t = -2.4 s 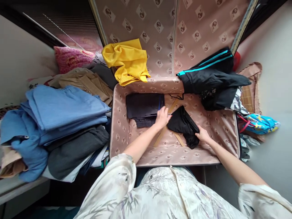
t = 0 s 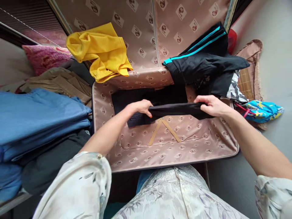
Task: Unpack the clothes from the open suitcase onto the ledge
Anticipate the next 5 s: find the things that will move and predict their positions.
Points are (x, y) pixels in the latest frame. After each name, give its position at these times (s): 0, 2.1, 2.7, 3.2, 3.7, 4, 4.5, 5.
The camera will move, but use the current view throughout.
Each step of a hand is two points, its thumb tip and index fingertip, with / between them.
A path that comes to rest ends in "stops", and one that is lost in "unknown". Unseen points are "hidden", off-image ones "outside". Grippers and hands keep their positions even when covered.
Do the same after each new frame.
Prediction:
plain black garment: (176, 109) hidden (159, 119) (163, 116) (171, 133) (171, 130) (165, 137) (165, 137)
right hand: (199, 107)/(194, 106) (188, 112)/(189, 106) (187, 111)/(187, 106) (174, 116)/(178, 111) (188, 133)/(188, 126) (181, 138)/(171, 133) (169, 133)/(165, 129) (103, 80)/(102, 73)

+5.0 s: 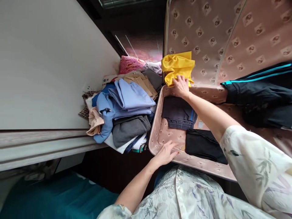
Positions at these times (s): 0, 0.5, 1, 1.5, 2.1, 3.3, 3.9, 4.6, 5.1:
yellow shorts: (178, 68) (173, 115) (177, 125) (218, 128) (183, 128) (175, 132) (174, 132) (176, 135) (177, 132)
left hand: (178, 152)/(180, 145) (159, 134)/(163, 129) (171, 139)/(174, 134) (167, 107)/(170, 107) (167, 140)/(170, 139) (164, 147)/(165, 144) (170, 143)/(174, 125) (177, 127)/(178, 116) unknown
right hand: (174, 85)/(174, 81) (170, 143)/(169, 142) (186, 132)/(183, 131) (270, 160)/(274, 149) (192, 127)/(189, 126) (181, 150)/(174, 147) (182, 152)/(172, 142) (208, 133)/(204, 129) (203, 140)/(199, 136)

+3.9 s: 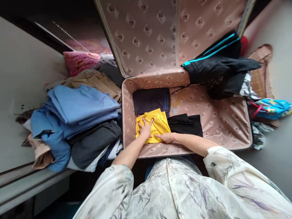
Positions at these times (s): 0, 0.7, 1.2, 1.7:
left hand: (152, 137)/(153, 119) (155, 120)/(153, 109) unknown
right hand: (165, 142)/(155, 136) (182, 118)/(179, 115) (179, 126)/(175, 124) (173, 130)/(170, 127)

